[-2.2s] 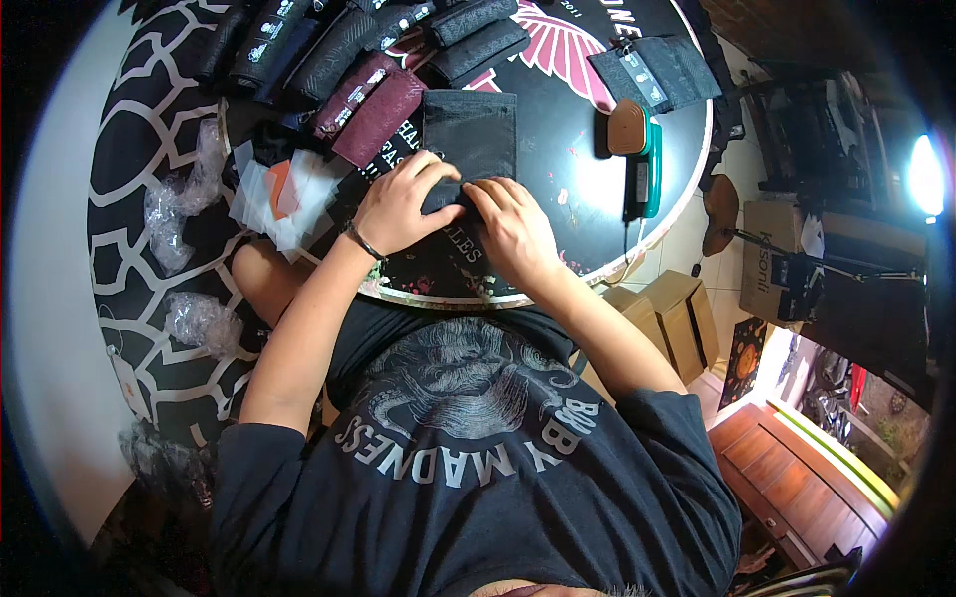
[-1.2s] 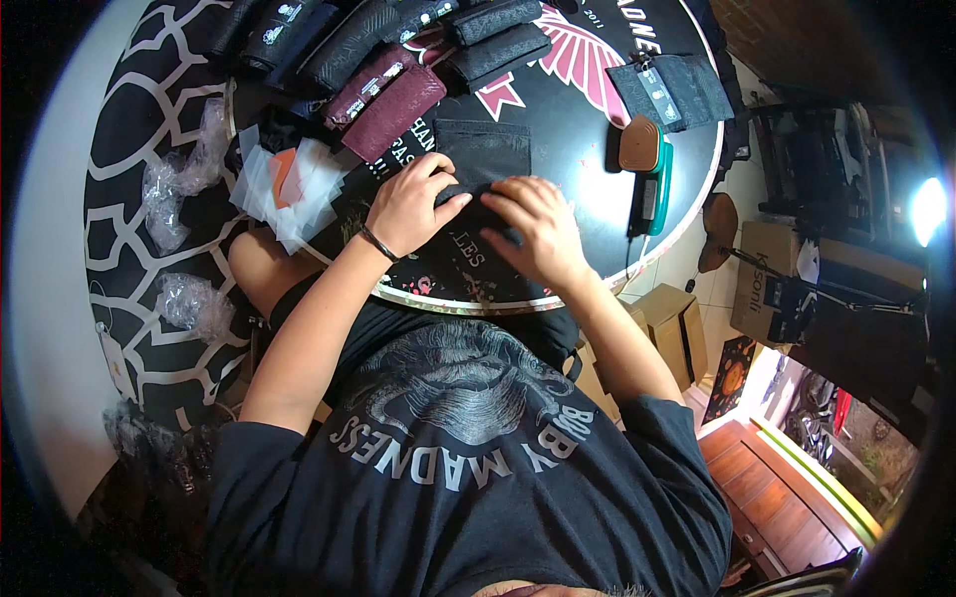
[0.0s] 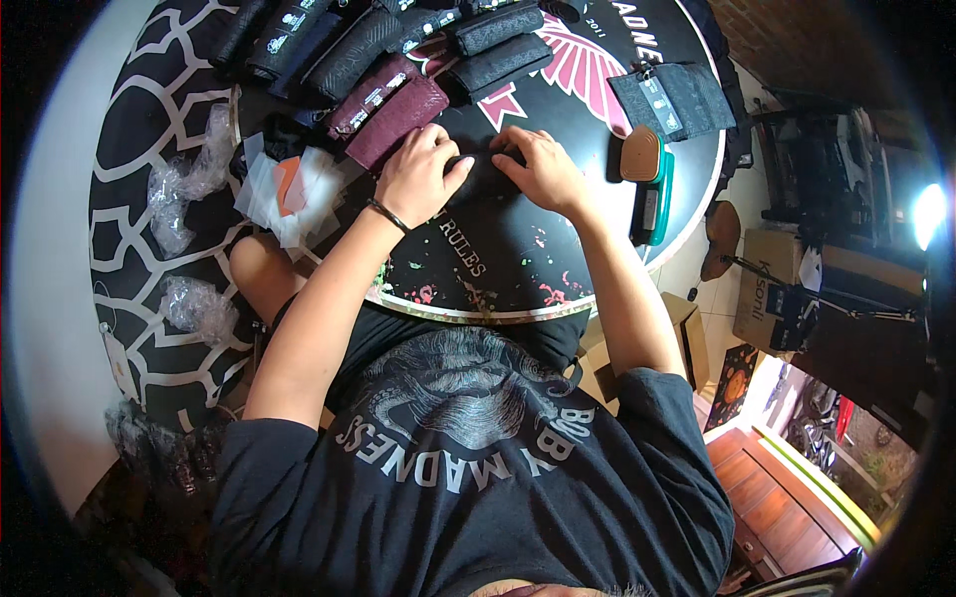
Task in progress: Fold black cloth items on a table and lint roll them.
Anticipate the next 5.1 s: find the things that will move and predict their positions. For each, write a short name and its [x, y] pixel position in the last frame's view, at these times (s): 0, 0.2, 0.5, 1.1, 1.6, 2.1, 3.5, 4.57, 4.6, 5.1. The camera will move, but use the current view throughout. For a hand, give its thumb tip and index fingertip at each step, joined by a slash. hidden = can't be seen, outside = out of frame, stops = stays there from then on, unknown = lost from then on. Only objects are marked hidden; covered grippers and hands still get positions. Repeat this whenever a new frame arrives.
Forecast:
black fabric piece: [478, 164] [481, 162] [475, 162] [470, 246] [437, 236] [591, 62] [569, 49] stops
black patterned fabric piece with white logos: [674, 101] [674, 101] [674, 101] [674, 101] [674, 101] [674, 101] [649, 100] [489, 291] [488, 289] [471, 171]
translucent transfer film strip: [660, 104] [660, 104] [660, 104] [660, 104] [660, 104] [660, 104] [638, 110] hidden hidden [494, 255]
left hand: [468, 160]/[453, 153] [468, 155]/[457, 149] [466, 133]/[460, 129] [478, 242]/[459, 180] [444, 212]/[419, 167] unknown
right hand: [496, 165]/[494, 145] [492, 157]/[500, 146] [485, 179]/[486, 146] [488, 226]/[462, 226] [432, 299]/[456, 234] [573, 92]/[619, 85] [693, 101]/[717, 114] [533, 258]/[567, 204] [525, 256]/[559, 204] [516, 264]/[503, 229]

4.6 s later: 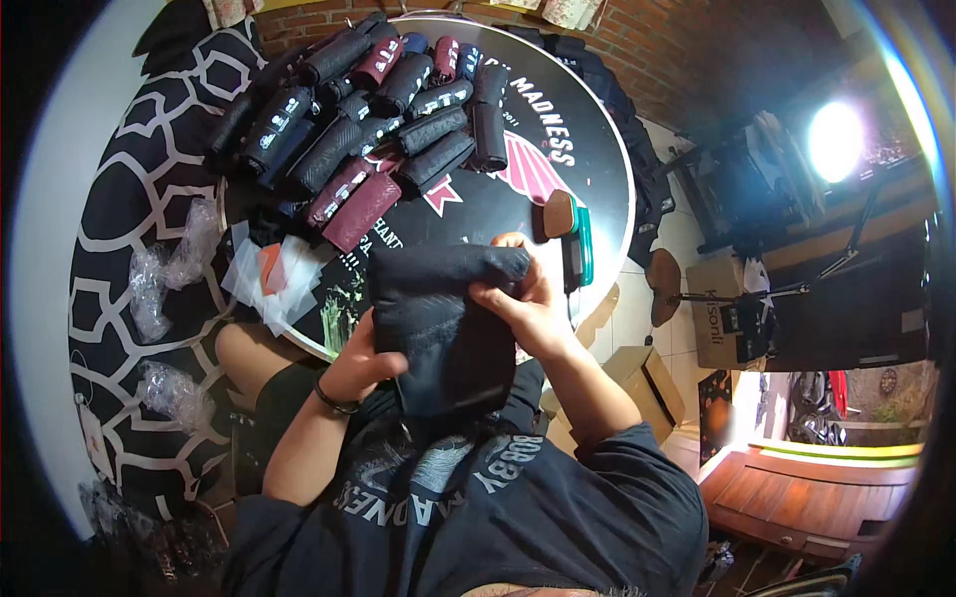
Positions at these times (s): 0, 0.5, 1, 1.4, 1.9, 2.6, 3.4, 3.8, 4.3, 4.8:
black patterned fabric piece with white logos: [445, 325] [421, 249] [437, 253] [438, 267] stops
translucent transfer film strip: hidden [449, 314] [448, 290] [453, 301] [457, 304] [457, 304] [457, 304] [457, 302] [463, 299] [477, 293]
left hand: [406, 343]/[426, 306] [398, 244]/[400, 226] [414, 227]/[403, 210] [413, 283]/[396, 251] [433, 337]/[437, 284] [414, 339]/[416, 301] [430, 344]/[430, 296] unknown
right hand: [470, 293]/[489, 250] [468, 321]/[454, 299] [469, 318]/[470, 299] [473, 321]/[472, 303] [480, 324]/[501, 291] [444, 340]/[447, 317] [441, 331]/[443, 320] [447, 320]/[452, 318] [467, 304]/[473, 306] [494, 289]/[497, 294]

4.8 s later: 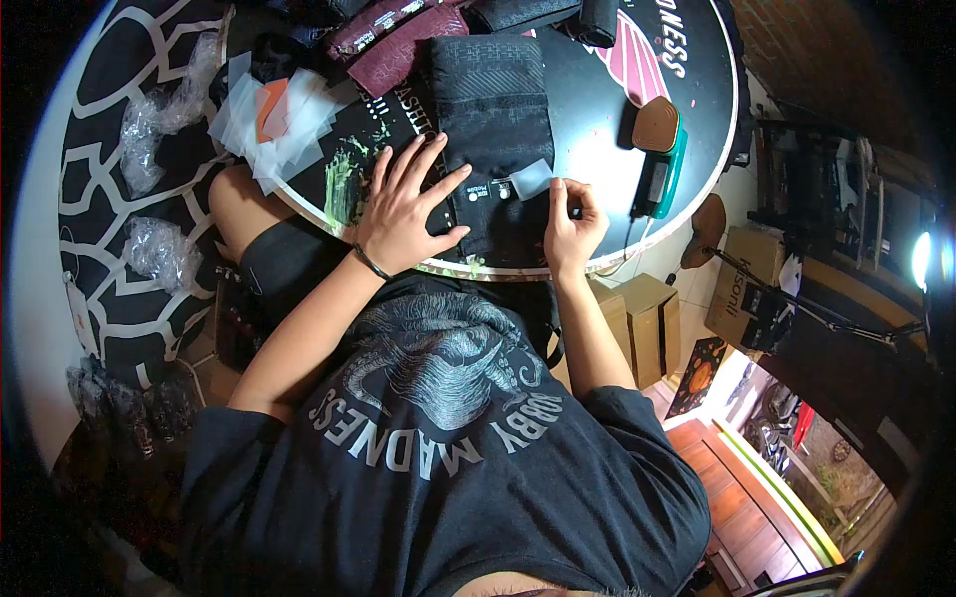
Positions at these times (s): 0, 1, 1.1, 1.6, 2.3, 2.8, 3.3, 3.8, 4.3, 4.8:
black patterned fabric piece with white logos: [494, 139] [494, 139] [494, 139] [497, 143] [483, 168] [495, 109] [497, 116] [496, 113] [497, 124] [493, 132]
translucent transfer film strip: [532, 179] [432, 200] [401, 181] [266, 160] hidden hidden hidden hidden hidden hidden
left hand: [459, 225]/[472, 167] [418, 205]/[431, 210] [392, 197]/[401, 204] [359, 136]/[353, 111] [452, 126]/[463, 128] [462, 37]/[449, 19] [472, 164]/[445, 99] [459, 251]/[458, 206] [455, 266]/[455, 259] [467, 248]/[482, 170]
right hand: [553, 181]/[554, 188] [449, 258]/[443, 242] [433, 236]/[433, 209] [504, 74]/[538, 58] [511, 211]/[528, 197] [523, 173]/[557, 138] [478, 241]/[514, 178] [514, 234]/[551, 197] [547, 234]/[557, 239] [486, 254]/[512, 176]

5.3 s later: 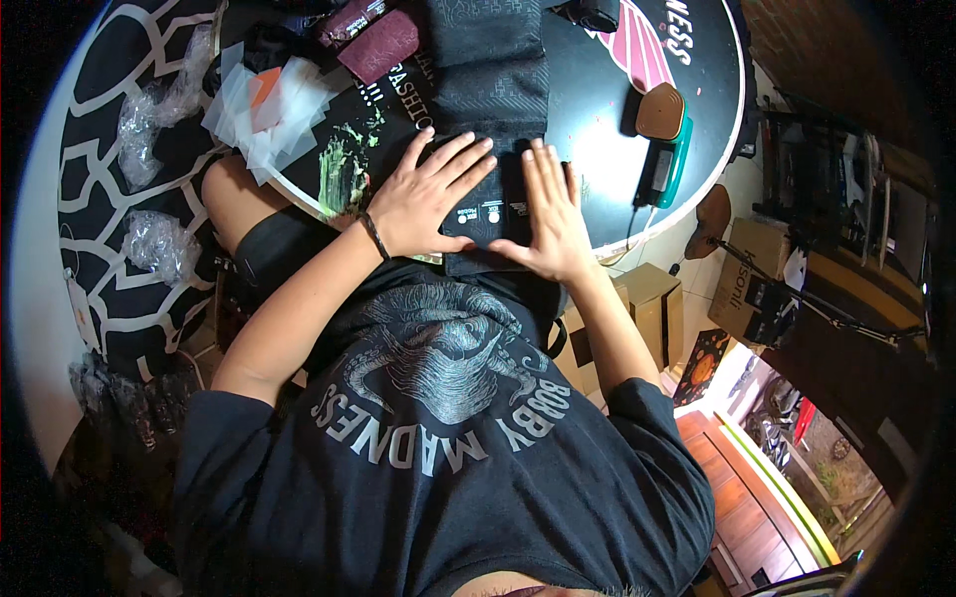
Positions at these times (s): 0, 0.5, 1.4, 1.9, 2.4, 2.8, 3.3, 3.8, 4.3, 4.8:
teal mini iron: [665, 142] [666, 135] [572, 198] [512, 215] [509, 218] [510, 218] [510, 218] [517, 217] [486, 226] [483, 228]
left hand: [469, 241]/[490, 157] [453, 209]/[465, 175] [450, 245]/[492, 165] [451, 244]/[499, 160] unknown
right hand: [490, 241]/[536, 150] [648, 162]/[681, 163] [578, 224]/[602, 178] [533, 239]/[532, 199] [528, 241]/[525, 204] [528, 239]/[525, 203] [527, 238]/[525, 204] [530, 238]/[530, 202] [507, 244]/[501, 207] [505, 243]/[499, 208]

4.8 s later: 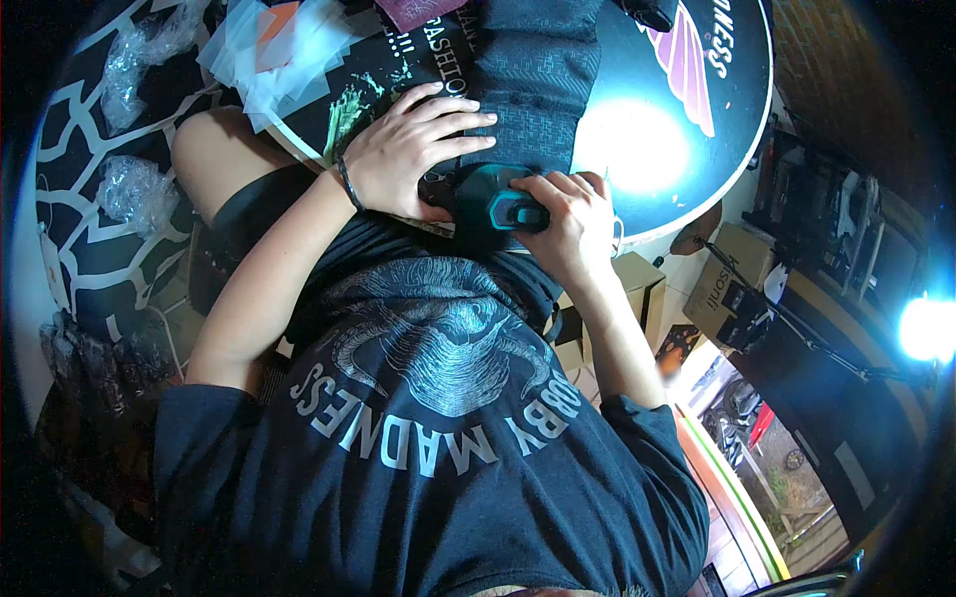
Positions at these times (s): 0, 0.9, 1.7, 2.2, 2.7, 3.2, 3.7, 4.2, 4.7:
black patterned fabric piece with white logos: [532, 96] [532, 96] [532, 96] [532, 96] [532, 96] [532, 96] [529, 79] [591, 85] [641, 57]
teal mini iron: [499, 204] [498, 204] [538, 194] [701, 156] [712, 138] [732, 139] [734, 154] stops
left hand: [450, 219]/[493, 140] [468, 218]/[498, 162] [455, 218]/[496, 122] [486, 221]/[516, 148] [493, 251]/[539, 191] [438, 185]/[446, 152] [442, 185]/[447, 159] [476, 122]/[537, 157] outside
right hand: [518, 224]/[519, 186] [515, 219]/[518, 188] [542, 216]/[561, 175] [720, 149]/[704, 147] [731, 133]/[720, 144] [747, 110]/[763, 118] outside [727, 81]/[741, 35] [634, 235]/[641, 199]

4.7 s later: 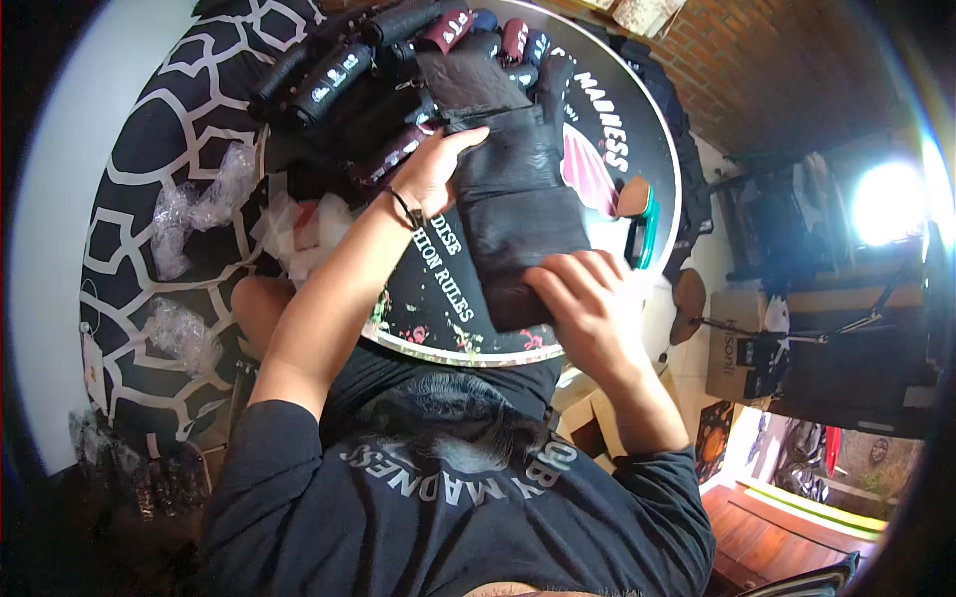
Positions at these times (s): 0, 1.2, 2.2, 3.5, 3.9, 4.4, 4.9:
black patterned fabric piece with white logos: [514, 194] [469, 257] [467, 273] [467, 266] [464, 254] [469, 254] [469, 243]
left hand: [482, 130]/[502, 124] [450, 351]/[445, 339] [450, 352]/[446, 342] [446, 341]/[442, 328] [446, 319]/[435, 320] [448, 319]/[440, 313] [452, 321]/[451, 304]
right hand: [542, 301]/[533, 277] [501, 347]/[499, 334] [505, 354]/[506, 340] [499, 338]/[495, 321] [497, 310]/[496, 295] [490, 335]/[479, 313] [484, 315]/[485, 301]

